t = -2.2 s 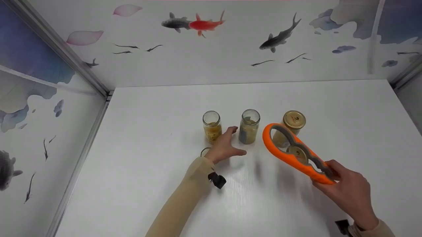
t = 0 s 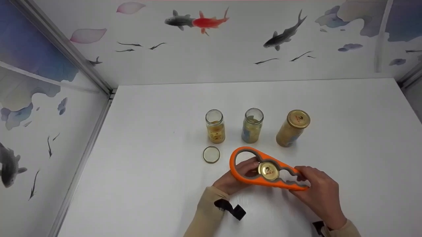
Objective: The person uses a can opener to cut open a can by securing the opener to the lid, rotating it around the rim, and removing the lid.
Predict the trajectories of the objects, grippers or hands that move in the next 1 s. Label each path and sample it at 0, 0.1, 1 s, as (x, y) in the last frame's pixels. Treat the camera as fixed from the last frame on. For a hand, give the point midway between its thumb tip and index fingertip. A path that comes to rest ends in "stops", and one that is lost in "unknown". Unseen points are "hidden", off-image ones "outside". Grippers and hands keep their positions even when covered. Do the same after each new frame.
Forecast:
orange and gray jar opener: (269, 171) (267, 168) (263, 156)
gold metal jar lid: (268, 171) (266, 168) (261, 157)
right hand: (293, 178) (291, 176) (287, 164)

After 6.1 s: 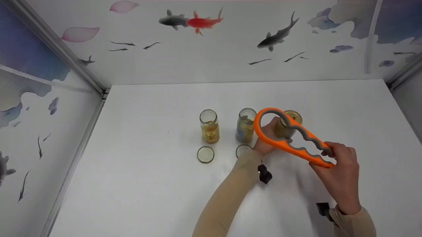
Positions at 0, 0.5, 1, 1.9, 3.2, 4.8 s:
orange and gray jar opener: (293, 138) (294, 137) (290, 137) (280, 141) (265, 148) (274, 144)
gold metal jar lid: hidden hidden hidden (279, 139) (264, 148) (273, 142)
glass jar with yellowish contents: hidden hidden hidden (274, 149) (260, 157) hidden
right hand: (320, 154) (321, 153) (318, 151) (306, 154) (296, 152) (302, 141)

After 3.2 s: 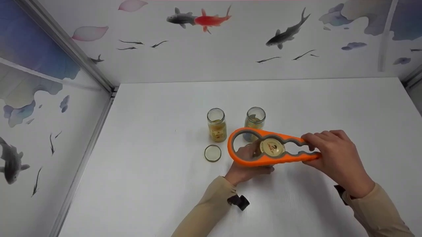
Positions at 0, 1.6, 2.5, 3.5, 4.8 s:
orange and gray jar opener: (274, 147) (282, 143) (304, 119) (313, 119) (307, 126)
gold metal jar lid: (272, 147) (282, 142) (304, 119) (312, 119) (307, 127)
glass jar with yellowish contents: (268, 157) hidden (286, 146) (289, 128) (290, 125)
right hand: (305, 152) (312, 142) (335, 144) (340, 150) (334, 157)

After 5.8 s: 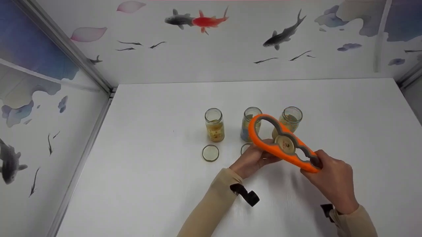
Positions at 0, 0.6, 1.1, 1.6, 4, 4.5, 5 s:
orange and gray jar opener: (285, 144) (280, 151) (280, 153) (280, 151) (289, 151) stops
gold metal jar lid: (285, 145) (279, 152) (280, 153) (280, 153) hidden hidden hidden

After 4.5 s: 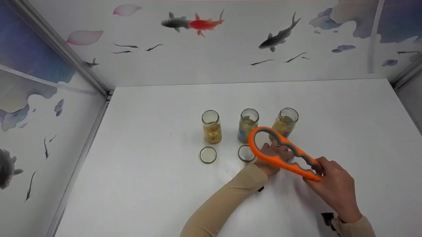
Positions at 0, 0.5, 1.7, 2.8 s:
orange and gray jar opener: (284, 153) (286, 152) (274, 163) hidden
right hand: (311, 171) (312, 171) (301, 177) unknown

